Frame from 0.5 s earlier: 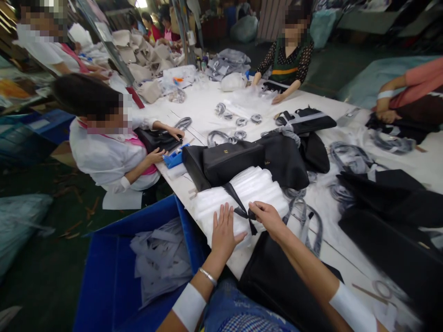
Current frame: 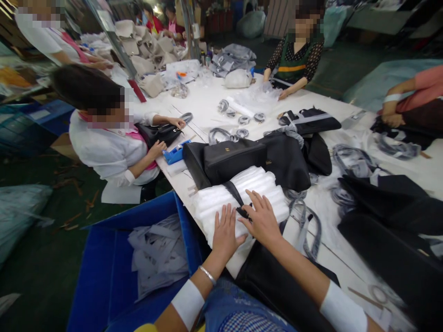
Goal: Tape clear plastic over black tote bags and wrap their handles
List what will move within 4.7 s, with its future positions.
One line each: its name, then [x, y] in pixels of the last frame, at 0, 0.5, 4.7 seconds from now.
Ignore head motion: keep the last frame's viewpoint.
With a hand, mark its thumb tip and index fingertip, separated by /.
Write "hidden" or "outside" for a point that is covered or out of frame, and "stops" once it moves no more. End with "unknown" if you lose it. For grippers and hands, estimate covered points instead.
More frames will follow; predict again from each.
bundle of white plastic strips: [239, 202] [239, 202] [242, 251]
left hand: [245, 232]/[236, 209] [246, 233]/[236, 210] [252, 258]/[262, 252]
right hand: [243, 213]/[244, 207] [243, 198]/[241, 201] outside/[308, 326]

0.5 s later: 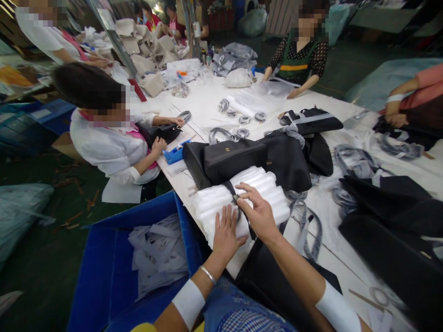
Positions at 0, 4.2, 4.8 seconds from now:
bundle of white plastic strips: [239, 203] [242, 248] [243, 238]
left hand: [246, 234]/[236, 210] [252, 260]/[262, 254] [256, 245]/[262, 238]
right hand: [243, 200]/[241, 203] outside/[308, 329] [291, 326]/[285, 308]

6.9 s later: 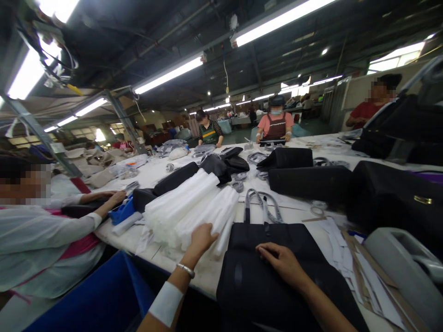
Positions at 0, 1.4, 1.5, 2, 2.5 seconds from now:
clear plastic strip: [223, 231] [301, 269] [303, 271] [281, 268] [194, 281]
left hand: [215, 231]/[212, 231] [262, 264]/[266, 262] [262, 271]/[267, 272] [246, 248]/[251, 260] [232, 265]/[229, 264]
right hand: [261, 248]/[256, 250] [284, 290]/[274, 274] [291, 293]/[277, 276] [352, 316]/[327, 272] [328, 276]/[325, 261]

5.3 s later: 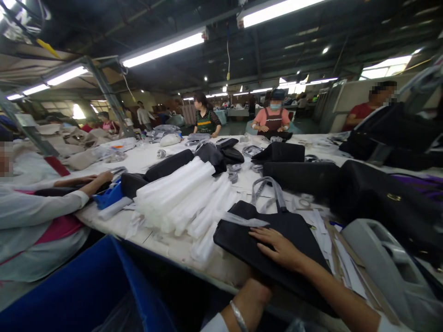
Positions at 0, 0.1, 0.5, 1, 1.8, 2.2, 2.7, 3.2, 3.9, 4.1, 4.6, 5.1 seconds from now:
clear plastic strip: [244, 220] [244, 220] [246, 230] [195, 208] [253, 243] stops
clear plastic strip: [296, 326] [296, 326] [296, 326] [296, 326] [296, 326] outside outside [410, 231] [422, 258] [416, 271] outside [403, 270]
right hand: [259, 244]/[250, 232] [259, 247]/[250, 234] [258, 257]/[246, 241] [258, 259]/[246, 243] [281, 267]/[268, 258] outside/[289, 329] outside [440, 251]/outside [347, 260]/[336, 257] [332, 261]/[335, 257] [359, 266]/[351, 261] [384, 270]/[389, 270]

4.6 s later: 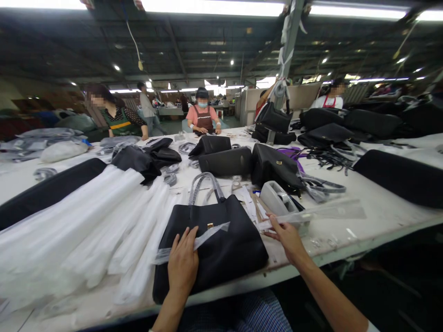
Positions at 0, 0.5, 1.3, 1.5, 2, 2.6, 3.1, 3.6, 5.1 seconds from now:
clear plastic strip: [195, 243] [195, 242] [193, 242] [192, 237] [164, 234] [201, 228] [202, 240] [204, 241] [208, 237]
clear plastic strip: [305, 215] [285, 207] [284, 196] [266, 190] [227, 233] [228, 239] [218, 238] [219, 240] [222, 236]
left hand: [191, 246]/[197, 227] [190, 247]/[197, 229] [190, 247]/[196, 228] [190, 241]/[195, 225] [170, 235]/[176, 219] [198, 235]/[200, 217] [201, 243]/[204, 222] [206, 242]/[211, 226] [204, 245]/[209, 239]
right hand: [269, 217]/[265, 215] [278, 213]/[281, 211] [289, 184]/[280, 184] [261, 188]/[250, 183] [187, 253]/[185, 234] [206, 245]/[200, 246] [224, 222]/[222, 233] [232, 230]/[233, 238] [240, 232]/[235, 223]

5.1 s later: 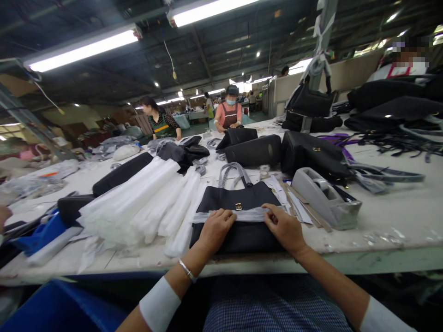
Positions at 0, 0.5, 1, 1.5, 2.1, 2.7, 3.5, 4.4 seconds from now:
clear plastic strip: [235, 216] [235, 217] [232, 218] [231, 219] stops
left hand: [232, 222]/[237, 218] [234, 229]/[242, 218] [256, 239]/[258, 220] [254, 239]/[258, 221] [254, 239]/[258, 221] [254, 239]/[257, 221] [254, 239]/[256, 220] [255, 240]/[258, 223]
right hand: [267, 214]/[263, 206] [264, 216]/[259, 212] [266, 224]/[261, 212] [341, 187]/[340, 185] [345, 176]/[338, 184] [371, 226]/[365, 226] [302, 220]/[301, 220] [254, 215]/[265, 215]

